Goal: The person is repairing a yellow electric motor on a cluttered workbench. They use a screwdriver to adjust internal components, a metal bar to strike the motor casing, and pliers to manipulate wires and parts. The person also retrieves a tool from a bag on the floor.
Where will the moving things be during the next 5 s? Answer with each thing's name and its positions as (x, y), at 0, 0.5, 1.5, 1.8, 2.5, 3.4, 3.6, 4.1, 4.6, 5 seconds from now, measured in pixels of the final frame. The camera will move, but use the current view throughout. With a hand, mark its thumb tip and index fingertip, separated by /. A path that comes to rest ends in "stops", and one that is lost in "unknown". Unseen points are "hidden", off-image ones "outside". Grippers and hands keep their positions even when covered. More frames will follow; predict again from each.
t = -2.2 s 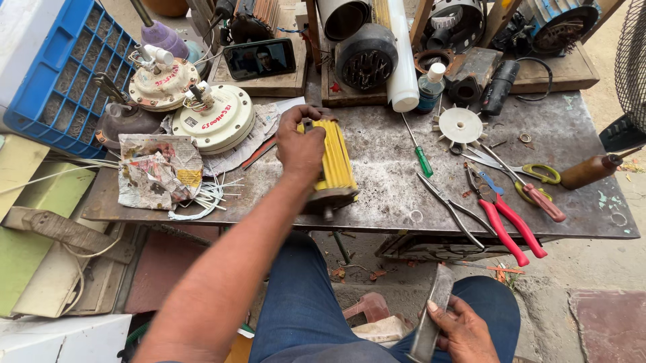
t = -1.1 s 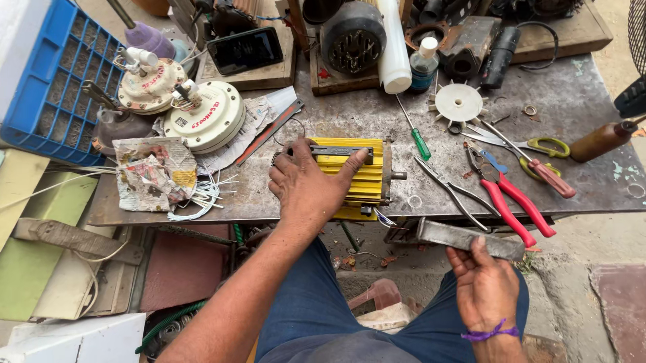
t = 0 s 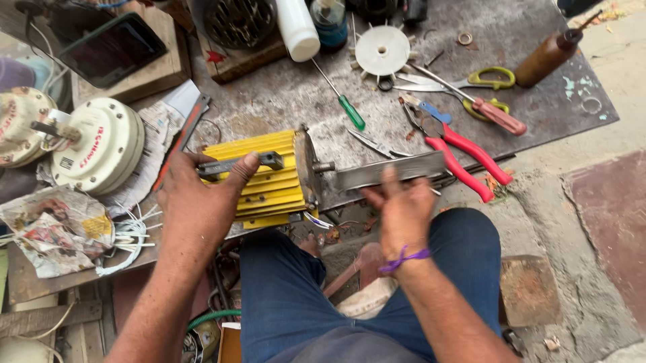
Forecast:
yellow electric motor: (256, 178) (248, 179) (319, 176) (303, 190) (296, 208) (289, 207) (280, 210) (283, 209) (271, 202) (265, 199)
flat metal bar: (390, 171) (377, 127) hidden hidden hidden hidden hidden hidden hidden hidden
left hand: (254, 159)/(200, 163) (251, 165)/(197, 165) (156, 241)/(153, 224) (146, 226)/(161, 210) (155, 225)/(169, 210) (165, 228)/(175, 209) stops
right hand: (392, 161)/(395, 159) (368, 126)/(373, 131) (381, 158)/(388, 187) (352, 192)/(358, 195) (404, 194)/(396, 208) (382, 190)/(390, 200) (371, 195)/(372, 198) (378, 189)/(382, 204) (359, 179)/(361, 206) (349, 167)/(364, 205)

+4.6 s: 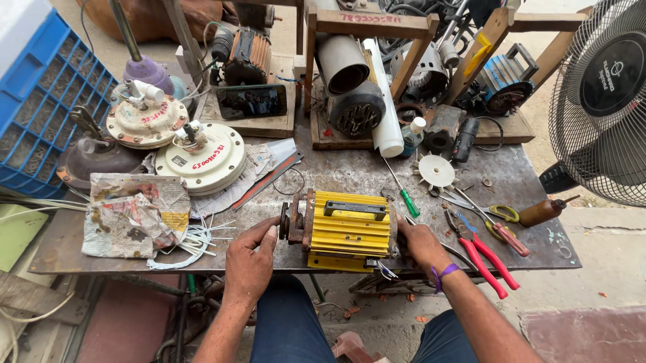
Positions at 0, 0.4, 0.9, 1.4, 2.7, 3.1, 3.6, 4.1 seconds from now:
yellow electric motor: (343, 228) (339, 224) (335, 221) (350, 216) (342, 162) (344, 160) stops
green-handled screwdriver: (403, 192) (403, 192) (403, 192) (400, 180) (437, 259) stops
left hand: (274, 232)/(278, 219) (273, 231)/(276, 218) (371, 191)/(346, 190) (356, 215)/(348, 217) (356, 214)/(366, 202) (360, 204)/(364, 198) stops
right hand: (400, 223)/(396, 245) (393, 213)/(399, 244) (397, 244)/(406, 242) (396, 199)/(400, 194) (413, 268)/(409, 261) (415, 262)/(396, 270) (414, 264)/(402, 262) (415, 261)/(399, 258)

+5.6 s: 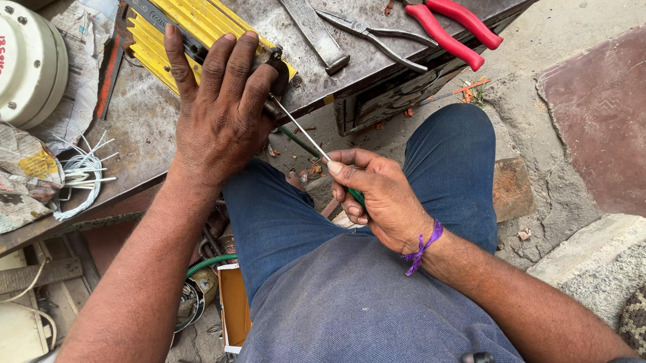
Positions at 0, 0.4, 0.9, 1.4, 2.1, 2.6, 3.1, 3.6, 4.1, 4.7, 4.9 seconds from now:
yellow electric motor: (204, 42) (205, 41) (206, 42) (206, 40) (215, 49) (204, 47) (205, 46) (211, 50) (207, 46) (229, 81) (219, 71)
flat metal bar: (314, 29) (314, 29) (314, 29) (314, 29) (314, 29) (314, 29) (314, 29) (314, 29) (314, 29) (336, 9) outside
green-handled screwdriver: (333, 164) (333, 164) (334, 166) (336, 166) (346, 134) (319, 136) (317, 133) (348, 127) (377, 121) (419, 10) (419, 10)
left hand: (261, 101)/(263, 75) (260, 96)/(263, 74) (261, 98)/(260, 79) (258, 96)/(261, 78) (273, 114)/(263, 105) (276, 124)/(276, 102) (275, 129)/(282, 99) (276, 135)/(283, 99) (271, 74)/(167, 16) (216, 120)/(216, 41) (200, 114)/(213, 45)
right hand: (337, 165)/(327, 162) (333, 167)/(326, 161) (332, 169)/(326, 161) (333, 172)/(329, 160) (336, 134)/(333, 134) (294, 123)/(284, 119) (292, 122)/(280, 126) (291, 132)/(277, 134) (348, 123)/(349, 102) (343, 69)/(356, 30) (363, 37)/(366, 24)

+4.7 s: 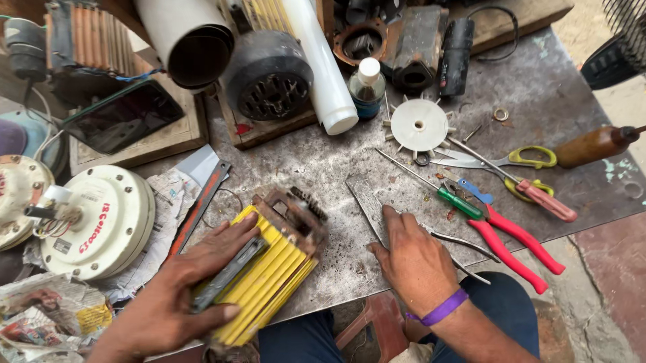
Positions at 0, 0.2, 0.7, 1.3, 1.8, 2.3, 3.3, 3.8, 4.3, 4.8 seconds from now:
yellow electric motor: (256, 272) (254, 254) (261, 250) (240, 265) (244, 257) (267, 242) (271, 244) (265, 226) (261, 235) (252, 227)
flat metal bar: (369, 212) (385, 193) (389, 196) (351, 209) (380, 204) stops
steel long-nose pliers: (452, 247) (452, 247) (452, 247) (452, 247) (452, 247) (452, 247) outside (255, 338) (287, 308) (262, 323)
left hand: (237, 314)/(251, 232) (223, 305)/(247, 234) (196, 286)/(174, 259) (180, 304)/(185, 300) (183, 293)/(186, 280) (191, 257)/(213, 277) (234, 272)/(250, 286) (233, 262)/(264, 287) (238, 276)/(255, 273) (251, 280)/(256, 274)
right hand: (370, 244)/(386, 206) (392, 214)/(396, 197) (396, 203)/(381, 213) (362, 220)/(346, 216) (446, 223)/(449, 194) (570, 321)/(568, 266) outside outside/(301, 351) (341, 337)/(328, 335) outside/(315, 342)

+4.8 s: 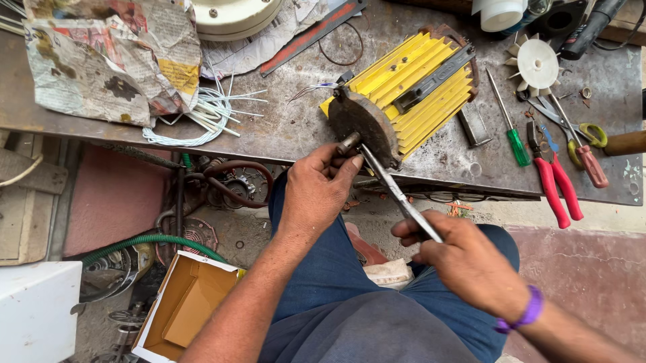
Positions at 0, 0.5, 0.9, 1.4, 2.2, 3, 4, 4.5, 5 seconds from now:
yellow electric motor: (402, 96) (399, 87) (386, 86) (418, 78) stops
steel long-nose pliers: (399, 197) (413, 176) (407, 178) (391, 185) (375, 173) (374, 174) (450, 173) (455, 163) (437, 170)
left hand: (358, 160)/(352, 158) (366, 153)/(362, 152) (360, 154)/(360, 154) (322, 170)/(316, 155) (425, 191)/(431, 222) (402, 201)/(393, 188) (497, 161)/(518, 201) (509, 158)/(533, 209) (489, 182)/(428, 191)
right hand: (423, 252)/(400, 234) (440, 216)/(443, 213) (441, 230)/(427, 226) (414, 237)/(405, 236) (432, 244)/(437, 250) (383, 214)/(377, 208) (503, 229)/(498, 236) (517, 224)/(531, 237) (470, 245)/(472, 252)

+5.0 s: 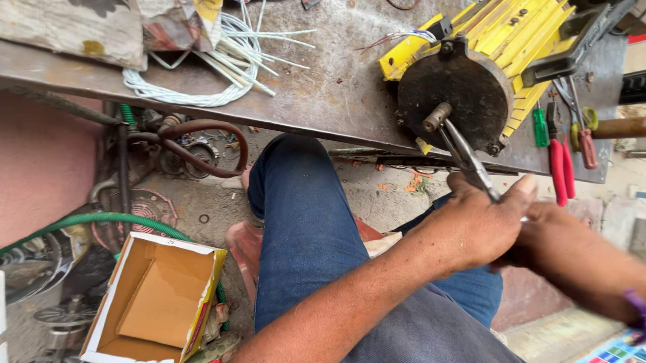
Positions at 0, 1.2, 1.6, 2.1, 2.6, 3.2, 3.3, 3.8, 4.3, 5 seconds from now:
yellow electric motor: (479, 73) (479, 73) (479, 73) (479, 73) (479, 73) (452, 85) (484, 89) outside (421, 130) (437, 115)
steel long-nose pliers: (474, 168) (443, 164) (445, 168) (446, 169) (432, 169) (498, 278) (519, 301) outside hidden hidden
left hand: (531, 178)/(448, 186) (490, 181)/(429, 179) (492, 188)/(426, 182) (502, 201)/(452, 193) (464, 194)/(415, 172) (380, 139)/(379, 145) (423, 130)/(408, 128) (549, 146)/(522, 116) (444, 80)/(399, 40) (464, 55)/(429, 5)
right hand: (496, 239)/(497, 245) (454, 216)/(451, 230) (466, 230)/(455, 236) (455, 229)/(450, 219) (425, 204)/(413, 198) (501, 296)/(480, 298) (518, 319)/(494, 316) outside unknown

